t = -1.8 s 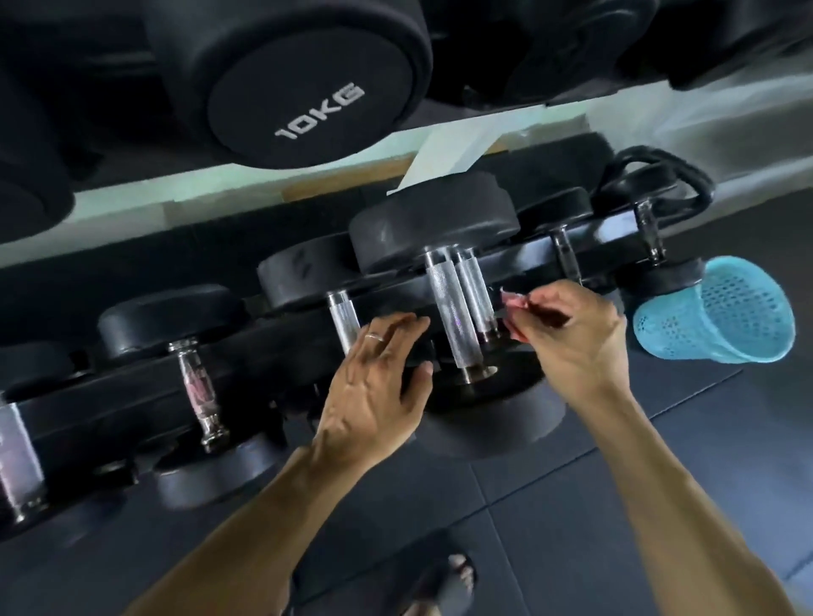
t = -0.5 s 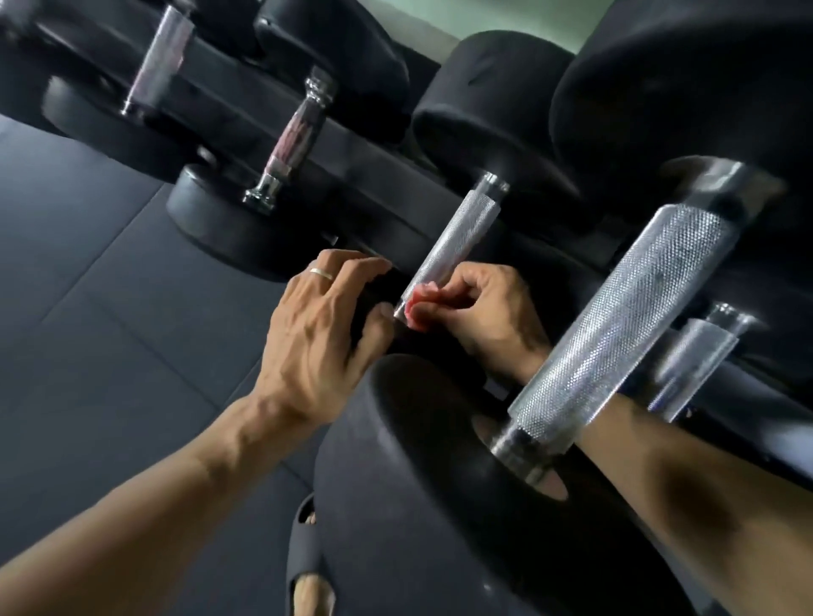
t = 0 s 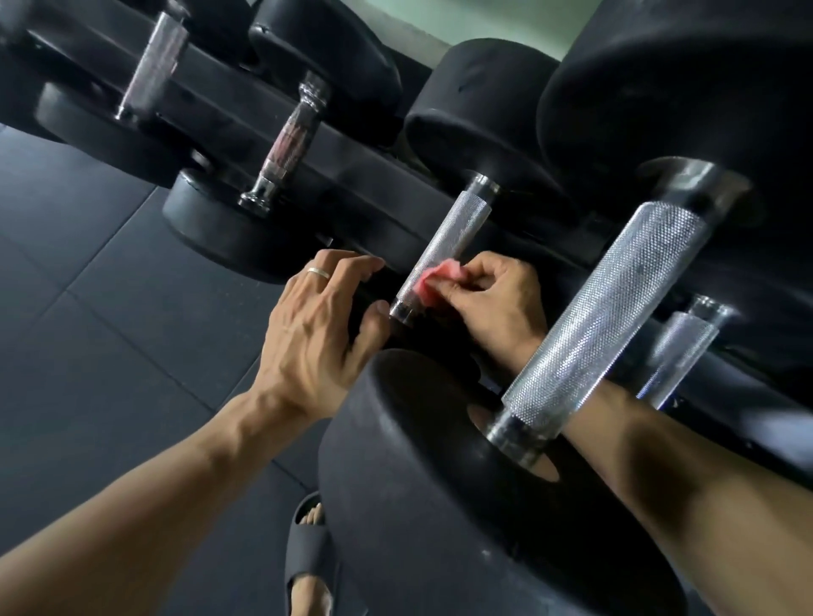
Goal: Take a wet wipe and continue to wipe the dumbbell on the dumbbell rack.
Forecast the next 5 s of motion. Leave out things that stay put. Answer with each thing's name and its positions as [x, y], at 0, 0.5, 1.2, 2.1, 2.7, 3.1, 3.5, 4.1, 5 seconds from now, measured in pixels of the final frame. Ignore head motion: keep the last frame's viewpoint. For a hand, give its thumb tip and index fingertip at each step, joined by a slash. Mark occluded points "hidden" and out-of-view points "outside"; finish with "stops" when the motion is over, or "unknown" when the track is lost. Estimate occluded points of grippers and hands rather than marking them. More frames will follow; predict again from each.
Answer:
crumpled pink-stained wet wipe: [437, 278] [462, 262] [453, 292] [465, 264] [482, 244] [432, 321] [456, 276] [488, 236] [452, 284]
left hand: [380, 299]/[375, 265] [392, 293]/[359, 237] [378, 288]/[350, 241] [376, 289]/[352, 249] [376, 288]/[355, 250] [377, 289]/[356, 249] [377, 289]/[355, 248] [379, 290]/[357, 250] [379, 291]/[349, 244]
right hand: [418, 286]/[447, 289] [449, 274]/[463, 267] [435, 297]/[438, 285] [452, 267]/[474, 260] [470, 259]/[474, 234] [437, 322]/[428, 308] [457, 281]/[455, 256] [484, 230]/[493, 223] [450, 286]/[442, 268]

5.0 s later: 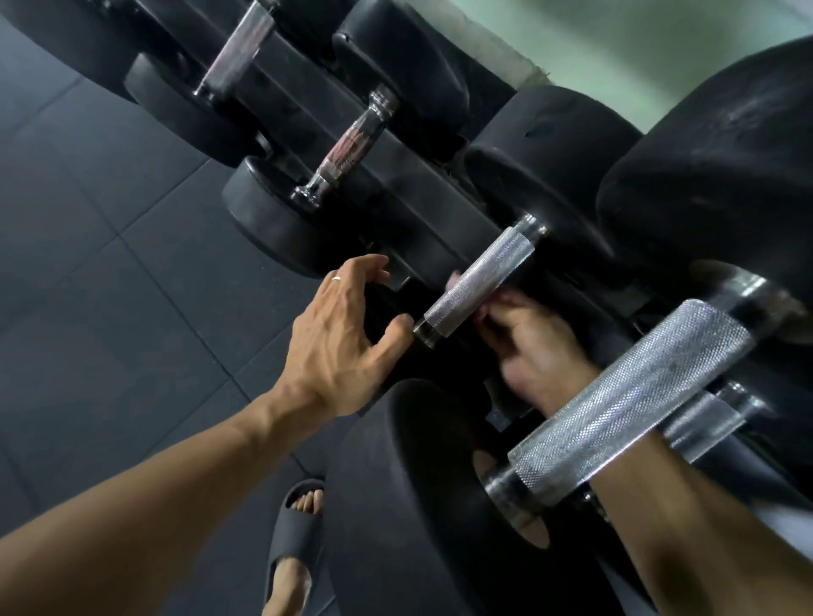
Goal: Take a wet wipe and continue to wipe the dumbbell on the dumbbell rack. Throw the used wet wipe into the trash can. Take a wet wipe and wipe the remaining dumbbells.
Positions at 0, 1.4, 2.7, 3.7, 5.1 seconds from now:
crumpled pink-stained wet wipe: [480, 309] hidden outside hidden hidden

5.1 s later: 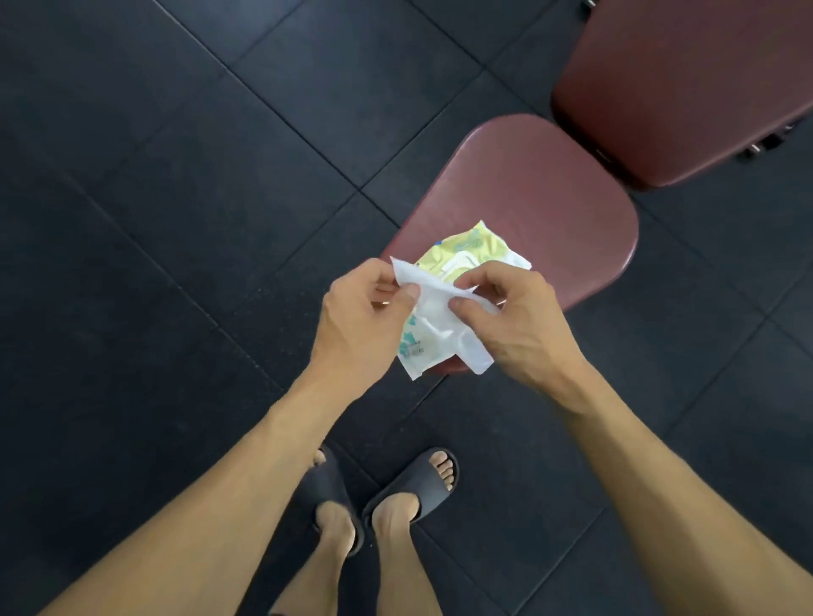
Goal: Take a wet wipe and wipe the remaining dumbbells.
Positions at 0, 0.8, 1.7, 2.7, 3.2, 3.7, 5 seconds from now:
white wet wipe: [438, 305] outside hidden outside outside outside outside
left hand: [407, 287]/[404, 289] outside outside outside outside outside outside
right hand: [459, 297]/[455, 293] outside outside outside outside outside outside

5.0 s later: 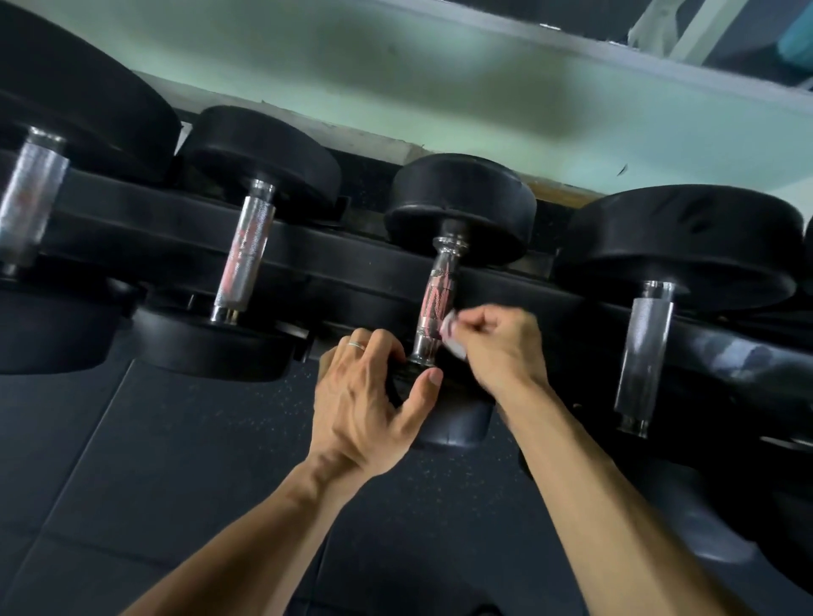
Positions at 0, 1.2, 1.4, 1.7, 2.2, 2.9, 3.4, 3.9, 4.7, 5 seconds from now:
white wet wipe: [451, 333] [454, 307] [453, 314] [457, 315] [427, 273] [420, 313] [414, 313] [427, 265] [465, 325] [424, 338]
left hand: [430, 365]/[398, 366] [424, 350]/[404, 363] [424, 348]/[403, 363] [422, 351]/[404, 365] [422, 351]/[403, 368] [421, 347]/[401, 366] [419, 346]/[400, 365] [420, 345]/[399, 364] [445, 332]/[439, 328] [426, 337]/[425, 323]
right hand: [444, 322]/[451, 319] [447, 308]/[438, 308] [450, 311]/[442, 299] [449, 309]/[446, 291] [447, 290]/[447, 267] [454, 327]/[440, 303] [440, 333]/[427, 310] [445, 289]/[444, 265] [470, 320]/[471, 314] [427, 325]/[433, 322]

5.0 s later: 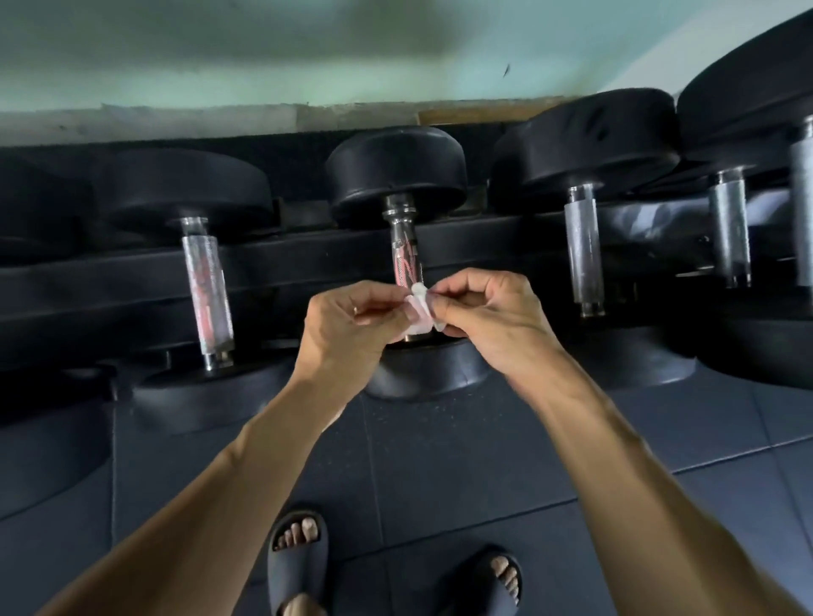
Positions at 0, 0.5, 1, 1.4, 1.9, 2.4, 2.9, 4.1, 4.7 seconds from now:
white wet wipe: [420, 310] [385, 246] [388, 263] [390, 251] [396, 279] [398, 312] [383, 255] [386, 232] [399, 298]
left hand: [423, 309]/[415, 297] [386, 244]/[381, 236] [391, 261]/[395, 251] [390, 258]/[397, 239] [393, 281]/[406, 262] [392, 323]/[405, 314] [381, 259]/[379, 244] [388, 237]/[383, 228] [403, 304]/[398, 290]
right hand: [419, 298]/[423, 294] [434, 303]/[441, 299] [432, 310]/[437, 308] [433, 311]/[435, 310] [432, 310]/[438, 309] [433, 308]/[439, 311] [437, 315]/[449, 305] [438, 314]/[442, 318] [442, 314]/[441, 322]

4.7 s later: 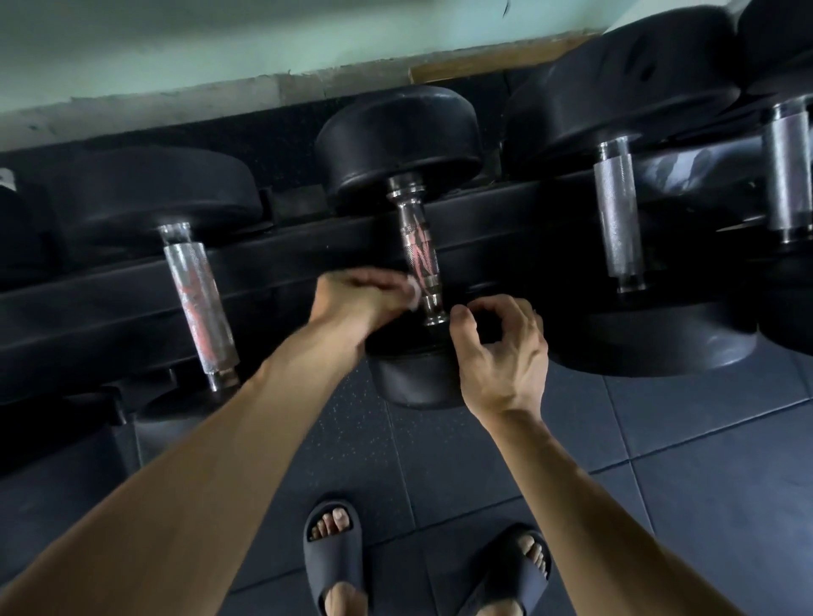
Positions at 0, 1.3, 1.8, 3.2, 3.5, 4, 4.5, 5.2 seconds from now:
white wet wipe: [413, 292] [428, 304] [403, 220] [426, 302] [428, 290] [435, 289] [426, 206] [437, 224]
left hand: [418, 298]/[412, 284] [438, 305]/[423, 297] [412, 221]/[397, 213] [440, 293]/[422, 292] [437, 283]/[421, 283] [447, 289]/[433, 289] [426, 223]/[434, 218] [438, 245]/[443, 239]
right hand: [464, 309]/[461, 314] [465, 307]/[462, 313] [465, 309]/[463, 310] [456, 316]/[473, 291] [491, 307]/[483, 286] [491, 311]/[481, 288] [486, 311]/[477, 293] [484, 322]/[503, 294]

